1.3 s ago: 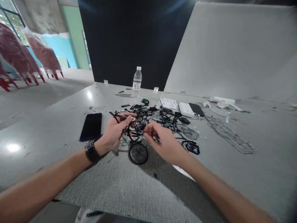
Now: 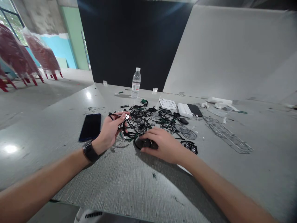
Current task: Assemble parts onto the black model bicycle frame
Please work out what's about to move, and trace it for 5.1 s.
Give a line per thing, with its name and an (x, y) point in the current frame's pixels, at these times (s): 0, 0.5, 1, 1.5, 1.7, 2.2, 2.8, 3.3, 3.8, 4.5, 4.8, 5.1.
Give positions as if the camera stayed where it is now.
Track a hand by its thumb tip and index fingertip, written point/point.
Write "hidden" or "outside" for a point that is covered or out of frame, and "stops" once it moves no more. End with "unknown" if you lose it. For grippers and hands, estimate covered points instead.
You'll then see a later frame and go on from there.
black model bicycle frame: (123, 123) (124, 124) (122, 122) (121, 122) (121, 122) (121, 122) (121, 122) (121, 120) (120, 120) (111, 114) (107, 111) (104, 109)
black spoked model wheel: (142, 143) (141, 143) (141, 143) (141, 143) (141, 143) (141, 143) (141, 143) (141, 143) (140, 136) (138, 133) stops
black spoked model wheel: (137, 115) (137, 115) (137, 115) (137, 115) (135, 115) (137, 116) (145, 114) (149, 153) (143, 162) (142, 154) (142, 149) (142, 149)
left hand: (128, 113)/(130, 114) (129, 115)/(131, 115) (127, 113)/(129, 112) (126, 111)/(128, 112) (126, 112)/(128, 112) (127, 112)/(128, 112) (127, 112)/(128, 112) (126, 110)/(127, 110) (125, 111)/(127, 111) (114, 105)/(116, 105) (108, 101)/(110, 101) (106, 99)/(107, 99)
right hand: (142, 148)/(140, 139) (145, 132)/(146, 126) (144, 130)/(144, 125) (137, 116)/(136, 117) (136, 115)/(137, 116) (138, 117)/(139, 117) (143, 112)/(143, 110) (148, 147)/(143, 144) (142, 148)/(137, 149) (141, 157)/(142, 148) (142, 150)/(143, 144) (142, 150)/(141, 144)

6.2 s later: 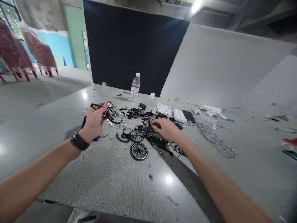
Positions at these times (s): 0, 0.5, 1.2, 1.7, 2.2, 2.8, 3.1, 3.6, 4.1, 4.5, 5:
black model bicycle frame: (107, 112) (109, 113) (110, 115) (111, 114) (112, 114) (109, 113) (109, 113) (110, 114) (109, 113) (109, 113) (113, 116)
left hand: (111, 103)/(111, 102) (112, 105)/(114, 104) (115, 106)/(115, 106) (114, 106)/(116, 106) (115, 106)/(116, 105) (113, 104)/(114, 104) (112, 104)/(114, 103) (115, 104)/(115, 105) (113, 104)/(113, 104) (113, 104)/(113, 104) (117, 107)/(118, 107)
right hand: (153, 126)/(151, 125) (163, 146)/(162, 142) (164, 135)/(164, 134) (155, 127)/(151, 124) (150, 129)/(146, 128) (137, 118)/(136, 116) (141, 120)/(138, 121) (158, 121)/(153, 123) (168, 127)/(165, 127) (166, 131)/(163, 131) (171, 138)/(170, 136)

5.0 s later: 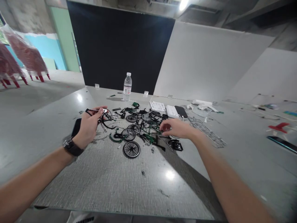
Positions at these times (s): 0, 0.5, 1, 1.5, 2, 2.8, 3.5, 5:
right hand: (162, 133)/(161, 132) (153, 142)/(154, 141) (150, 142)/(150, 136) (142, 135)/(135, 133) (140, 135)/(136, 132) (149, 127)/(146, 123) (150, 118)/(144, 119) (143, 119)/(146, 121)

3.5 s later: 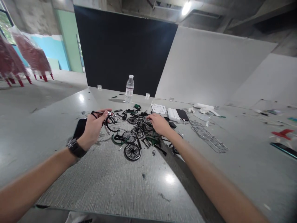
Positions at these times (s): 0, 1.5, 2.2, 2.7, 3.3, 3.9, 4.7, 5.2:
black model bicycle frame: (107, 119) (107, 119) (108, 119) (108, 120) (109, 120) (109, 121) (110, 121) (114, 125)
left hand: (111, 111)/(112, 111) (111, 112)/(113, 111) (111, 112)/(113, 112) (113, 113)/(114, 113) (113, 113)/(115, 113) (113, 114)/(115, 113) (114, 114)/(116, 114) (121, 119)/(124, 119)
right hand: (152, 121)/(145, 121) (145, 122)/(147, 124) (135, 148)/(135, 149) (135, 150)/(134, 152) (134, 155)/(132, 155) (133, 156)/(130, 154) (129, 165)/(128, 145) (133, 154)/(131, 142)

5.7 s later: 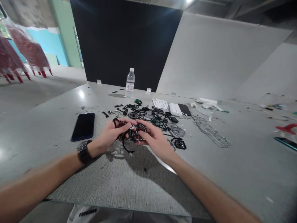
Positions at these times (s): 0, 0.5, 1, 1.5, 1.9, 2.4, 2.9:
black spoked model wheel: (139, 132) (140, 133) (140, 132) (140, 134) (136, 137) (131, 139) (129, 140)
right hand: (138, 130)/(135, 120) (137, 132)/(134, 124) (139, 131)/(137, 123) (139, 132)/(138, 124) (136, 135)/(135, 127) (132, 139)/(136, 131) (133, 135)/(137, 134)

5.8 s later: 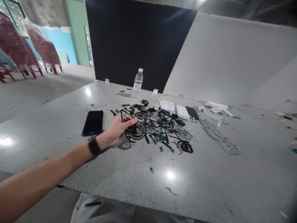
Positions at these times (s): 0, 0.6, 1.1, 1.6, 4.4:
left hand: (139, 119)/(137, 123) (138, 119)/(136, 123) (139, 117)/(137, 121) (139, 119)/(138, 123) (137, 115)/(133, 118)

